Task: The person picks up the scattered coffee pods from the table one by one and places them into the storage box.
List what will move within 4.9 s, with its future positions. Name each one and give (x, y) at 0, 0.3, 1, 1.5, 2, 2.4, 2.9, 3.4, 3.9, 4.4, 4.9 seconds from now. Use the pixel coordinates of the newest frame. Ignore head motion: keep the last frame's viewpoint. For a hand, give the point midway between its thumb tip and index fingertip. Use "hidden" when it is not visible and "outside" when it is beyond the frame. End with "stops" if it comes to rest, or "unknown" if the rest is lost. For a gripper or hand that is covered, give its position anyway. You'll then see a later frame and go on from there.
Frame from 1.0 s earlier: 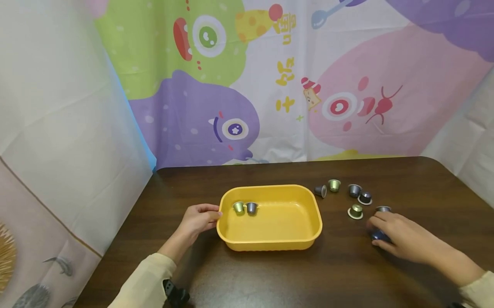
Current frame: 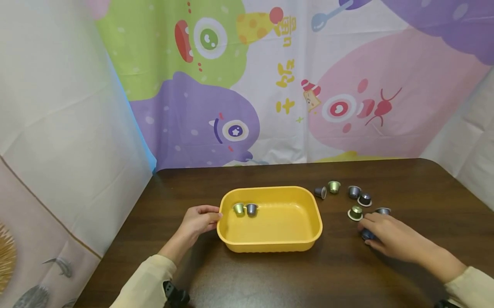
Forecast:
blue coffee pod: (368, 234) (364, 230) (358, 223) (353, 215) (347, 211) (343, 209) (337, 203) (329, 196) (319, 189) (304, 186) (287, 184)
right hand: (353, 233) (350, 229) (344, 222) (340, 214) (335, 210) (331, 207) (324, 203) (317, 197) (308, 189) (295, 187) (279, 186)

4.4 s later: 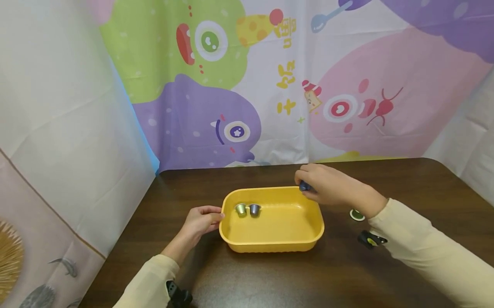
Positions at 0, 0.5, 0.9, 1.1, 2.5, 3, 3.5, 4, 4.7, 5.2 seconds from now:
blue coffee pod: (305, 186) (289, 184) (276, 185) (270, 189) (263, 208) (263, 212) stops
right hand: (296, 187) (280, 186) (269, 188) (264, 190) (263, 206) (261, 208) (260, 206) (273, 202) (284, 200) (293, 203)

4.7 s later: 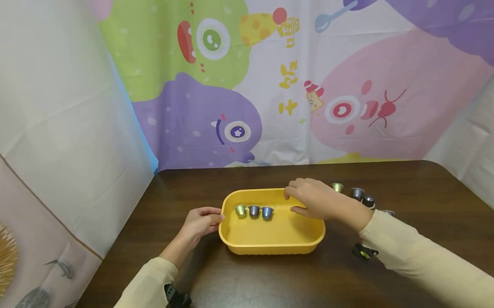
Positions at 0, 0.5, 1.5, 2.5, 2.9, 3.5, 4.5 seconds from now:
red coffee pod: hidden hidden (398, 245) (398, 245) (398, 245) (399, 239) (384, 231)
right hand: (285, 202) (295, 205) (330, 210) (362, 219) (371, 226) (382, 236) (370, 230)

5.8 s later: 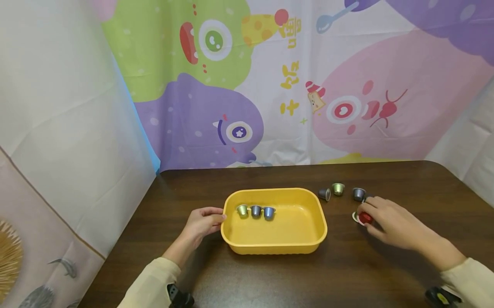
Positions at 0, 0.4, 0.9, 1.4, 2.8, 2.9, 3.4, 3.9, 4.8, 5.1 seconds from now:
red coffee pod: (364, 218) (361, 215) (352, 209) (341, 203) (306, 196) (303, 194) (293, 194) (282, 192) (262, 196) (254, 201)
right hand: (353, 216) (350, 213) (342, 209) (331, 204) (300, 196) (297, 196) (287, 195) (275, 193) (257, 197) (250, 202)

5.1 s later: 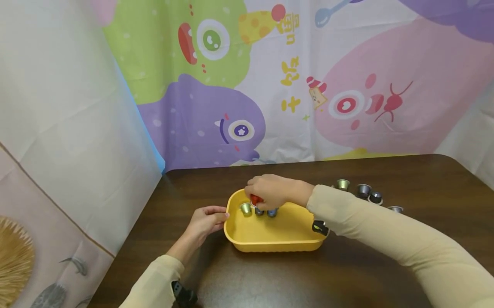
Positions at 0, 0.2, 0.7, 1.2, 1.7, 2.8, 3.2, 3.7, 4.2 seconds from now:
red coffee pod: (256, 199) (251, 203) (246, 214) (244, 221) stops
right hand: (252, 201) (247, 205) (242, 214) (240, 213) (248, 204) (291, 193) (306, 192) (324, 192) (339, 196)

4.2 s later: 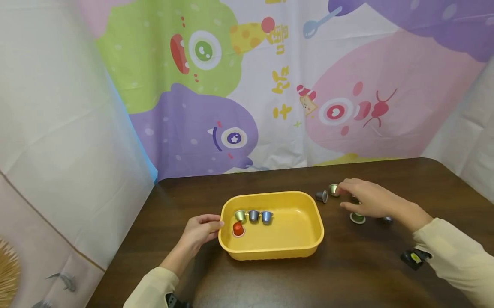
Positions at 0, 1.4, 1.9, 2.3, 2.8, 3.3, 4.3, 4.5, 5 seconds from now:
green coffee pod: (357, 217) (357, 216) (355, 215) (352, 212) (346, 207) (343, 204) (335, 203) (332, 202) (322, 199)
right hand: (332, 200) (345, 214) (344, 213) (340, 210) (336, 206) (333, 204) (325, 202) (323, 202) (315, 198)

